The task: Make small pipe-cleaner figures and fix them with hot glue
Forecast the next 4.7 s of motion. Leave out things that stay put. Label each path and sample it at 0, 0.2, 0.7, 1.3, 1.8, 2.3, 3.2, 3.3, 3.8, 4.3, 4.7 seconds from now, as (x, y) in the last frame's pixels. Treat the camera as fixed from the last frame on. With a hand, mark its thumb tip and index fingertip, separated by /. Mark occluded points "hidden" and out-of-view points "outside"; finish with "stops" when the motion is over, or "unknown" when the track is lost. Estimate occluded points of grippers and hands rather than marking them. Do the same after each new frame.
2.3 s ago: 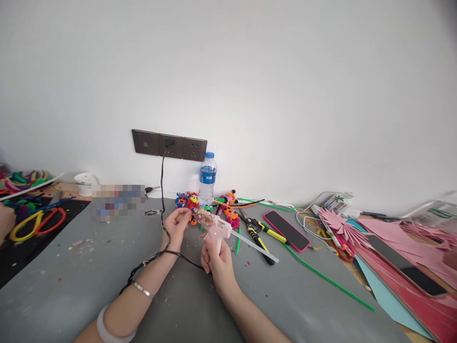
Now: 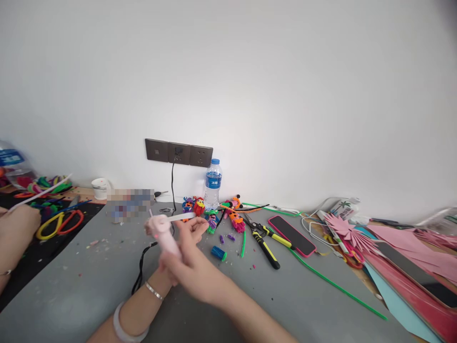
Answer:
pink hot glue gun: (163, 232) (121, 234) (125, 241) stops
tiny pipe-cleaner piece: (206, 222) (209, 224) (204, 221) (205, 218) (207, 221) (210, 223) (211, 225) (212, 226) stops
small purple pipe-cleaner coil: (231, 237) (231, 237) (231, 237) (229, 236) (221, 228) (219, 223) (215, 226) (216, 227) stops
left hand: (204, 221)/(204, 220) (211, 224)/(209, 228) (206, 219)/(203, 222) (205, 217)/(202, 220) (207, 219)/(204, 224) (211, 223)/(207, 228) (212, 227)/(209, 231) stops
right hand: (163, 256)/(168, 222) (125, 262)/(136, 220) (143, 272)/(138, 253) (234, 239)/(233, 238) (221, 229)/(224, 230) (219, 225)/(221, 227) (216, 229)/(221, 229) (218, 230)/(222, 227) (220, 231)/(216, 226) (219, 233)/(217, 230) (219, 231)/(216, 225)

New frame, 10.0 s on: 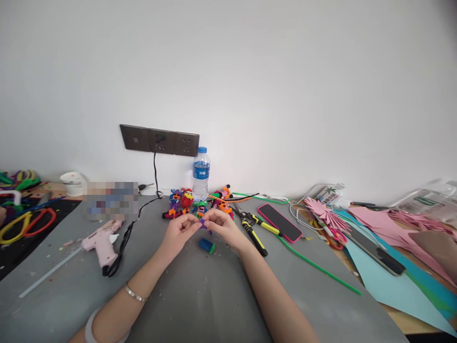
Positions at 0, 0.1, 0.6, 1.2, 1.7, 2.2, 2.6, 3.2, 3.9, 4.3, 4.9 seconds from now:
tiny pipe-cleaner piece: (201, 222) (201, 222) (201, 222) (201, 222) (200, 221) (199, 220) (199, 219) (198, 221) (201, 214) (203, 213) (204, 210)
small purple pipe-cleaner coil: (204, 224) (204, 224) (203, 223) (204, 224) (202, 222) (202, 220) (204, 218) (203, 220) (206, 214) (208, 213) (209, 211)
left hand: (201, 223)/(197, 227) (200, 223)/(197, 227) (201, 223)/(197, 227) (200, 223)/(197, 228) (199, 221)/(196, 226) (196, 216)/(199, 221) (196, 215)/(200, 218) (186, 212)/(187, 222) (197, 216)/(197, 217) (192, 213)/(191, 227) (179, 206)/(183, 206)
right hand: (204, 223)/(203, 222) (204, 223)/(203, 222) (205, 222)/(204, 222) (204, 223)/(204, 223) (204, 223)/(203, 220) (203, 224)/(202, 218) (204, 221)/(205, 217) (202, 222)/(205, 219) (206, 218)/(208, 214) stops

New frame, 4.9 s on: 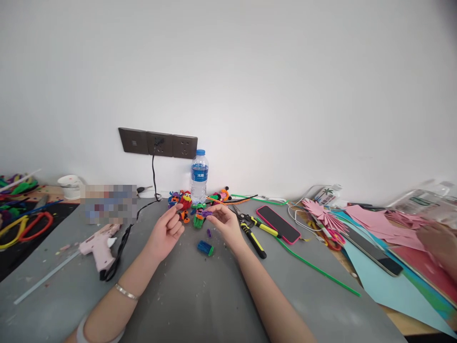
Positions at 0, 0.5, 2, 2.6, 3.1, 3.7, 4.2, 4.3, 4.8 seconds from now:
pink hot glue gun: (99, 246) (99, 246) (99, 246) (102, 234) (186, 196) (210, 219) (207, 223) stops
tiny pipe-cleaner piece: (203, 212) (197, 222) hidden (185, 212) (182, 210) (179, 207) (180, 211) stops
small purple pipe-cleaner coil: (207, 213) (201, 221) hidden (189, 211) (186, 208) (183, 204) (184, 208) stops
left hand: (178, 209)/(182, 209) (199, 227)/(198, 221) unknown
right hand: (207, 216)/(209, 213) (200, 225)/(201, 220) (124, 255)/(115, 250) (99, 259)/(114, 228) (172, 217)/(174, 211) (207, 230)/(199, 228) (209, 229)/(196, 235) stops

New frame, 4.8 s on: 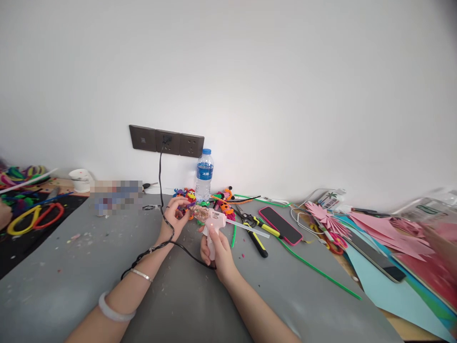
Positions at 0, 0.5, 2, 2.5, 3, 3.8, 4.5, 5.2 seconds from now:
pink hot glue gun: (212, 220) (215, 220) (163, 202) (90, 243) (94, 245) (94, 245) hidden hidden
tiny pipe-cleaner piece: (185, 207) (186, 207) hidden (185, 205) (188, 206) (192, 208) (195, 210) (197, 214)
small purple pipe-cleaner coil: (189, 206) (190, 206) hidden (190, 204) (192, 205) (196, 207) (199, 210) (201, 215)
small purple pipe-cleaner coil: (210, 231) (210, 231) (210, 231) (210, 231) (212, 230) (213, 229) (204, 227) (212, 213)
right hand: (212, 226)/(200, 232) (214, 226)/(202, 232) (155, 222)/(162, 202) (86, 270)/(103, 223) (188, 223)/(187, 217) (219, 232)/(216, 230) (209, 227)/(206, 227) (213, 213)/(214, 215)

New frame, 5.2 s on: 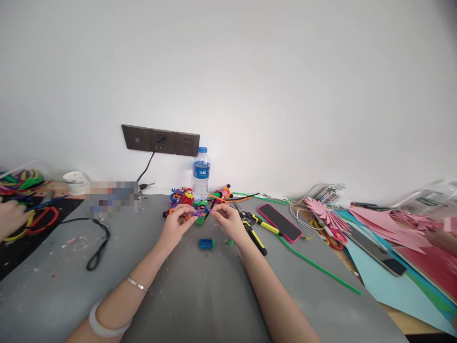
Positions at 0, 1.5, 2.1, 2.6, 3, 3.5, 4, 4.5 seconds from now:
right hand: (211, 212)/(212, 215) (204, 216)/(206, 218) (206, 217)/(206, 221) (206, 217)/(206, 221) (205, 218)/(205, 221) (204, 218)/(205, 222) (203, 217)/(205, 220) (209, 210)/(208, 213)

